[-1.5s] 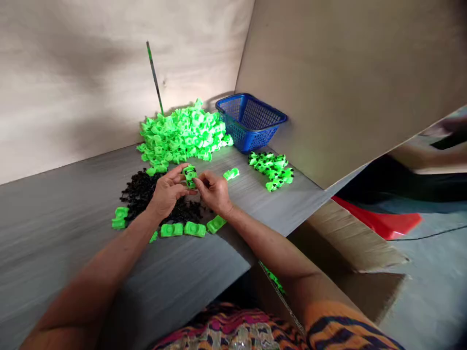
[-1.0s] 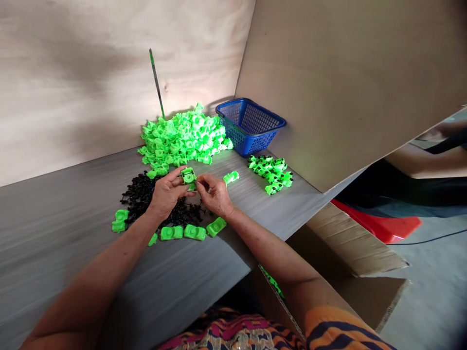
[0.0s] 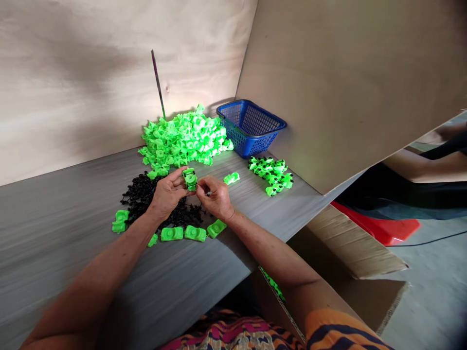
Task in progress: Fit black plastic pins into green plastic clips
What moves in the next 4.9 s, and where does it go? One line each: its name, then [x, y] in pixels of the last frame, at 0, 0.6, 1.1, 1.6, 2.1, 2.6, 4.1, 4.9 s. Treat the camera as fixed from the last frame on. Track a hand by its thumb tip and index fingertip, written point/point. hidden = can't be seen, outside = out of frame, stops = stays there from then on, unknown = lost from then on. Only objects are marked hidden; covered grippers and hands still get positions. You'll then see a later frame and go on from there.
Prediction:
green plastic clip: [190, 179] [190, 179] [189, 177] [189, 177] [254, 159] hidden hidden hidden
green plastic clip: hidden hidden hidden hidden [189, 176] [188, 174] [171, 174] [180, 178]
left hand: [195, 191]/[190, 167] [198, 189]/[191, 167] [197, 188]/[189, 165] [197, 187]/[189, 165] [179, 177]/[174, 162] [178, 181]/[174, 166] [177, 180]/[171, 160] [181, 186]/[184, 166]
right hand: [197, 185]/[198, 191] [198, 185]/[199, 191] [196, 183]/[195, 189] [195, 184]/[194, 190] [262, 163]/[258, 163] [189, 181]/[189, 174] [188, 186]/[186, 185] [189, 176]/[184, 177]

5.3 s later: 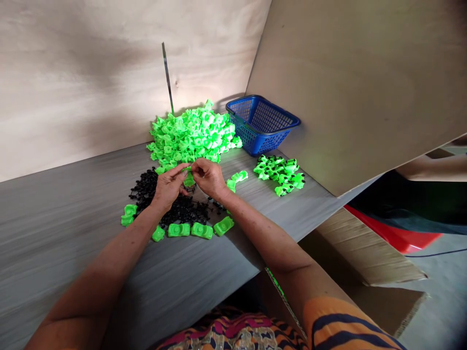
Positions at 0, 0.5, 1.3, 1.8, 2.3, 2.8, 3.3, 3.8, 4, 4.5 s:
left hand: [191, 171]/[190, 164] [188, 171]/[188, 166] [186, 177]/[182, 159] [182, 171]/[180, 157] [186, 170]/[184, 159] [187, 172]/[186, 160] [193, 180]/[188, 158] [192, 177]/[187, 156] stops
right hand: [195, 172]/[192, 173] [190, 171]/[191, 173] [226, 176]/[219, 175] [198, 175]/[198, 174] [199, 179]/[196, 175] [195, 180]/[190, 182] [195, 178]/[192, 179] [193, 173]/[195, 177] stops

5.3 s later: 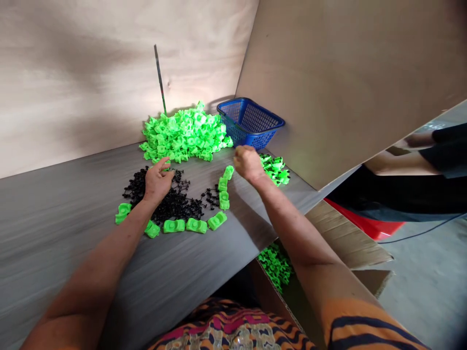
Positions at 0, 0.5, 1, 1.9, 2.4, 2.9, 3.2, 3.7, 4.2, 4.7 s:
green plastic clip: hidden [196, 162] [180, 175] [181, 171] [187, 175] [187, 177] [185, 175] [184, 174] [184, 176] [176, 172]
left hand: [174, 171]/[170, 158] [177, 173]/[176, 162] [183, 172]/[181, 163] [182, 176]/[181, 160] [187, 179]/[191, 166] [189, 171]/[188, 168] [186, 170]/[186, 165] [188, 170]/[186, 165] [188, 172]/[186, 168] [174, 163]/[173, 162]
right hand: [238, 159]/[234, 156] [204, 165]/[197, 163] [189, 174]/[182, 172] [196, 173]/[189, 173] [193, 172]/[188, 172] [193, 173]/[187, 174] [188, 174]/[191, 174] [190, 172]/[193, 176] [189, 173]/[192, 177] [205, 165]/[204, 168]

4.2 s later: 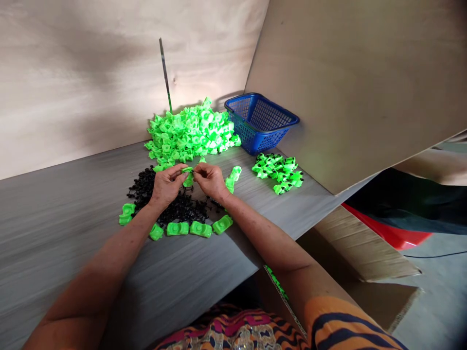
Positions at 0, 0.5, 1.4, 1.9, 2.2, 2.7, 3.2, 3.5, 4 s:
green plastic clip: [188, 177] [181, 174] [179, 172] [179, 170] [182, 173] [184, 173] stops
left hand: [192, 173]/[190, 169] [178, 164]/[177, 162] [177, 170]/[174, 157] [177, 169]/[174, 157] [182, 169]/[178, 159] [187, 171]/[184, 161] [187, 172]/[184, 162] [190, 171]/[185, 163] [191, 178]/[185, 161]
right hand: [193, 174]/[196, 178] [210, 165]/[209, 168] [194, 186]/[186, 187] [201, 173]/[198, 176] [200, 174]/[195, 170] [194, 178]/[186, 181] [192, 179]/[185, 183] [192, 179]/[186, 183] [195, 176]/[192, 177]

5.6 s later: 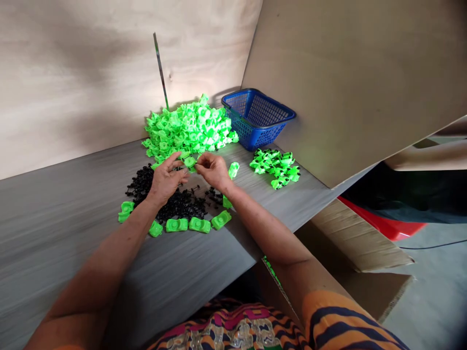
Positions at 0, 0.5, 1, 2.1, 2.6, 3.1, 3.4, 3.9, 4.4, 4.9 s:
green plastic clip: [190, 162] [256, 157] [245, 162] stops
green plastic clip: [199, 158] [199, 158] [189, 164] [177, 167] [187, 170] [186, 170] [185, 168] [183, 170] [176, 166] [177, 166]
left hand: [188, 169]/[181, 152] [179, 169]/[178, 158] [177, 165]/[173, 155] [183, 172]/[176, 157] [191, 177]/[189, 162] [190, 166]/[188, 162] [188, 166]/[187, 161] [186, 165]/[186, 162] [176, 157]/[174, 163] [176, 165]/[175, 158]
right hand: [197, 164]/[200, 166] [262, 158]/[259, 154] [198, 166]/[194, 162] [194, 174]/[194, 174] [194, 170]/[193, 171] [194, 168]/[193, 171] [189, 166]/[192, 168] [186, 166]/[192, 170] [196, 191]/[190, 191] [195, 186]/[190, 188]

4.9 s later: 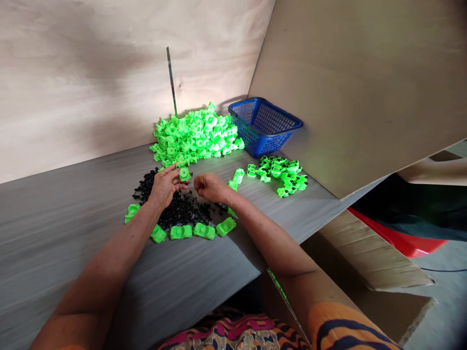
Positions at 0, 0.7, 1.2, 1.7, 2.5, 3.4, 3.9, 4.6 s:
left hand: [182, 170]/[181, 164] [183, 168]/[182, 164] [192, 172]/[193, 169] [195, 187]/[196, 168] [198, 188]/[195, 167] [197, 180]/[194, 167] [192, 177]/[188, 164] [184, 172]/[186, 165]
right hand: [200, 192]/[195, 194] [199, 188]/[195, 192] [196, 183]/[194, 189] [196, 184]/[194, 188] [197, 183]/[194, 186] [196, 181]/[193, 185] [195, 178]/[197, 181] [195, 177]/[197, 181]

